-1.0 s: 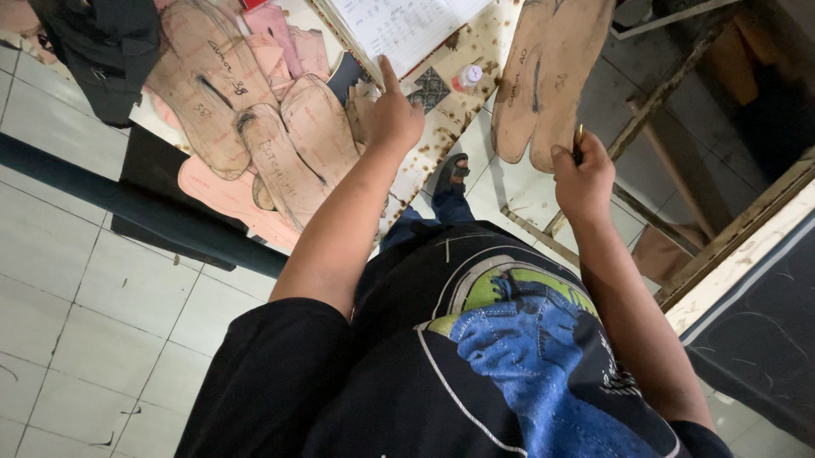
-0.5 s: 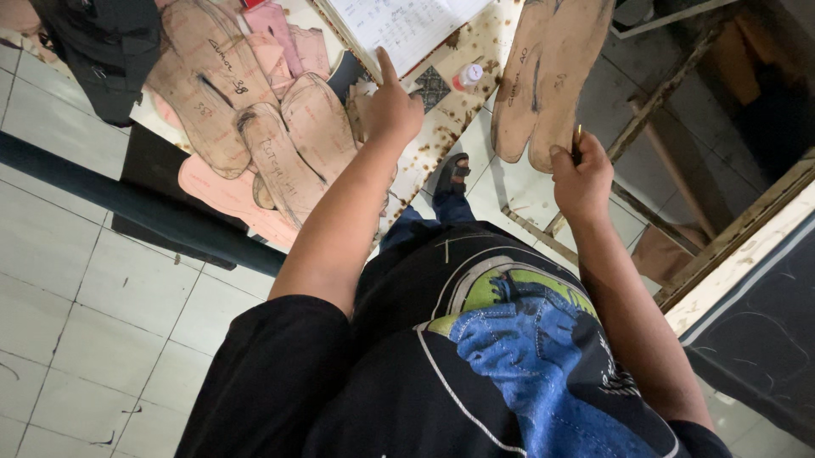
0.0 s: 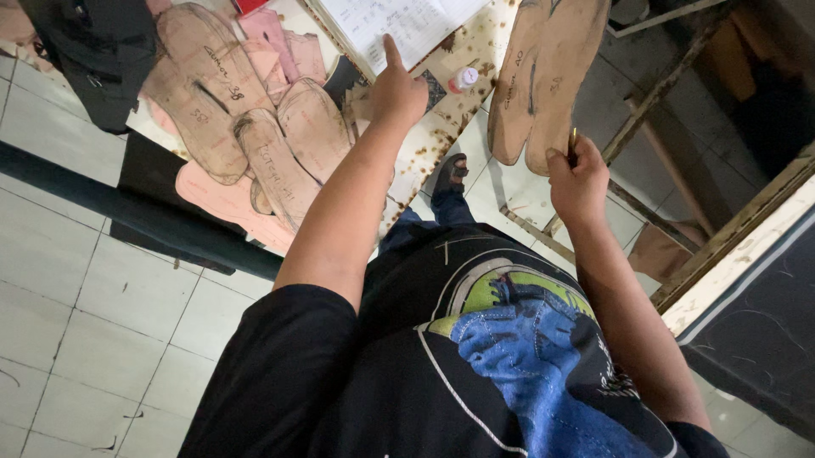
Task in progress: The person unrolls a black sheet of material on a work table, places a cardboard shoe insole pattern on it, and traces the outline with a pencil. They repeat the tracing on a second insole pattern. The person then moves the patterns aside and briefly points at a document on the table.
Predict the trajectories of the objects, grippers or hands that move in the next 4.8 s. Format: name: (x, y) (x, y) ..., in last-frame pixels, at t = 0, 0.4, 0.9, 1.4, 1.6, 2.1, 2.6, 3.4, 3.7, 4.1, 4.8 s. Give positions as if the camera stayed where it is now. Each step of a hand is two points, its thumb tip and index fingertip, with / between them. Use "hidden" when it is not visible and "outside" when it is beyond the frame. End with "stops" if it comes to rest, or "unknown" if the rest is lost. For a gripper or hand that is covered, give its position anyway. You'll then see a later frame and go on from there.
left hand: (418, 82)/(379, 37) (425, 74)/(399, 17) (418, 104)/(372, 60) (408, 108)/(367, 63) (408, 106)/(372, 60) (426, 88)/(396, 37) (430, 101)/(375, 63) (436, 91)/(397, 40) (439, 85)/(404, 27) (432, 87)/(404, 28) (430, 84)/(406, 26)
right hand: (554, 152)/(556, 146) (552, 153)/(553, 149) (548, 151)/(551, 146) (546, 150)/(550, 145) (545, 149)/(547, 144) (546, 150)/(548, 148) (545, 149)/(547, 140) (543, 150)/(547, 139) (543, 149)/(547, 137) (546, 143)/(549, 128) (549, 142)/(552, 127)

